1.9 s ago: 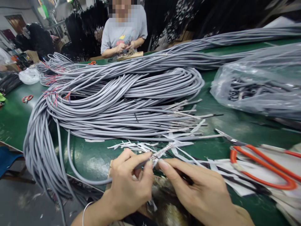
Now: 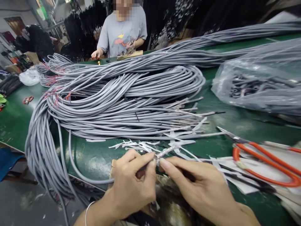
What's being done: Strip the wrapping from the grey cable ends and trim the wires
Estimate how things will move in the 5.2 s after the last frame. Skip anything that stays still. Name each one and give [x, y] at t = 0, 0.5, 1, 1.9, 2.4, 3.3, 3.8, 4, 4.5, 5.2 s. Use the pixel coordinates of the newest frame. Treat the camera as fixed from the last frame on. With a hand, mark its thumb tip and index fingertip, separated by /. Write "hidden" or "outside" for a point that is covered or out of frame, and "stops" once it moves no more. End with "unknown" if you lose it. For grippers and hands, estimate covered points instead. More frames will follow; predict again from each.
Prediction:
thin dark metal pick: [185, 173] [186, 186] [193, 183] [188, 180] [185, 178] [186, 172] [179, 172] [177, 179] [173, 176] [192, 178]
left hand: [154, 163]/[158, 156] [150, 163]/[158, 156] [152, 163]/[158, 158] [137, 149]/[143, 142] [141, 151]/[146, 150] [148, 155]/[152, 152] [144, 158]/[150, 158] [141, 158]/[147, 160] [141, 157]/[146, 158] [138, 151]/[142, 151]
right hand: [162, 159]/[162, 176] [170, 165]/[159, 174] [176, 167]/[164, 173] [173, 176]/[155, 176] [165, 159]/[157, 162] [167, 153]/[160, 166] [161, 160]/[157, 167] [160, 160]/[154, 167] [159, 160]/[152, 167] [166, 166]/[157, 167]

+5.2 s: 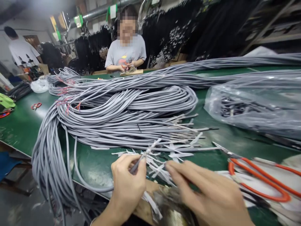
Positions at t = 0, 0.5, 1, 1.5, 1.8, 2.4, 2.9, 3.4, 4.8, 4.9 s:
grey cable with wrapped end: [93, 189] [94, 187] [93, 182] [95, 186] [94, 184] [96, 186] [96, 186] [92, 190] [95, 182] [95, 181]
thin dark metal pick: [192, 185] [183, 186] [184, 182] [185, 179] [186, 177] hidden hidden hidden [192, 157] [183, 158]
left hand: [142, 158]/[146, 159] [146, 164]/[153, 164] [145, 159]/[150, 162] [146, 158]/[147, 173] [151, 160]/[145, 180] [142, 156]/[147, 166] [155, 166]/[152, 155] [124, 135]/[137, 146] [146, 144]/[151, 156] [141, 141]/[147, 154]
right hand: [169, 173]/[160, 174] [167, 167]/[166, 180] [163, 194]/[159, 203] [167, 163]/[162, 171] [161, 164]/[163, 180] [168, 194]/[160, 200] [175, 193]/[165, 197] unknown

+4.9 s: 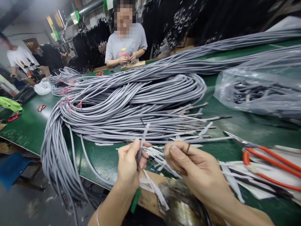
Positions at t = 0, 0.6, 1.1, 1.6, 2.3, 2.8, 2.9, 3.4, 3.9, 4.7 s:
thin dark metal pick: [188, 150] [187, 165] [168, 161] [183, 170] [230, 160] [276, 150] [229, 140] [202, 147] [178, 153] [197, 162]
left hand: [142, 135]/[151, 149] [160, 157]/[149, 150] [139, 151]/[137, 138] [146, 150]/[146, 153] [145, 156]/[154, 156] [156, 167]/[165, 169] [151, 159]/[157, 161] [156, 155]/[151, 173] [146, 146]/[150, 150] [145, 147]/[142, 153]
right hand: [171, 146]/[169, 159] [162, 151]/[158, 151] [151, 152]/[154, 166] [165, 152]/[160, 154] [165, 157]/[164, 160] [231, 133]/[218, 131] [207, 130]/[205, 133] [157, 157]/[146, 137] [153, 150]/[154, 142] [172, 150]/[166, 156]

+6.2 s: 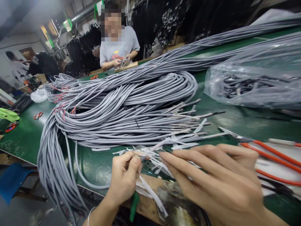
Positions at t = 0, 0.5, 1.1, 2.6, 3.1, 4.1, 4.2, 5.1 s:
grey cable with wrapped end: [92, 186] [92, 185] [91, 185] [93, 192] [93, 192] [93, 188] [95, 187] [89, 197]
thin dark metal pick: hidden hidden hidden hidden [173, 170] [182, 173] [183, 173] [193, 179]
left hand: [141, 154]/[148, 169] [141, 155]/[150, 172] [144, 159]/[152, 164] [128, 144]/[130, 147] [136, 147]/[135, 152] [141, 158]/[140, 148] [145, 161]/[150, 165] [127, 167]/[134, 179]
right hand: [169, 154]/[163, 159] [166, 158]/[158, 163] [164, 155]/[158, 162] [150, 178]/[167, 180] [147, 158]/[147, 165] [150, 163]/[152, 171] [149, 163]/[151, 171] [160, 164]/[156, 171]

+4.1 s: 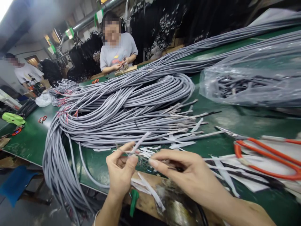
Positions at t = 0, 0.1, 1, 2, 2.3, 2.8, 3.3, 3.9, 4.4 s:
grey cable with wrapped end: [95, 182] [97, 181] [91, 192] [91, 189] [89, 190] [95, 195] [94, 192] [94, 187] [94, 194]
thin dark metal pick: [175, 167] [176, 167] [183, 172] [189, 169] [185, 168] [182, 173] [189, 155] hidden hidden
left hand: [138, 155]/[138, 147] [141, 156]/[147, 161] [127, 165]/[134, 176] [130, 171]/[131, 198] [130, 178]/[132, 195] [155, 173]/[160, 152] [162, 163]/[165, 170] [151, 162]/[164, 163] [143, 155]/[150, 149]
right hand: [147, 159]/[149, 168] [145, 159]/[148, 167] [155, 159]/[152, 166] [159, 156]/[158, 163] [154, 158]/[152, 166] [156, 159]/[151, 163] [158, 150]/[160, 160] [151, 148]/[172, 167] [164, 148]/[164, 150]

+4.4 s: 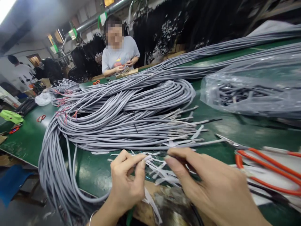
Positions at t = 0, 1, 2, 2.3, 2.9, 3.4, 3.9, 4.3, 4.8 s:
grey cable with wrapped end: [89, 200] [90, 199] [87, 201] [88, 198] [90, 201] [87, 201] [86, 195] [87, 193] [78, 176]
thin dark metal pick: hidden hidden hidden [172, 161] [176, 179] [185, 177] [187, 166] hidden hidden
left hand: [141, 161]/[148, 155] [141, 162]/[150, 157] [150, 170]/[155, 171] [152, 174]/[157, 176] [145, 163]/[151, 161] [143, 160]/[151, 163] [138, 158]/[140, 157] [143, 166]/[141, 152] [140, 164]/[136, 148]
right hand: [164, 155]/[164, 157] [163, 159]/[160, 164] [162, 165]/[155, 169] [153, 166]/[162, 176] [160, 162]/[153, 170] [159, 167]/[160, 176] [161, 164]/[171, 176] [144, 165]/[141, 159] [142, 161]/[138, 156]

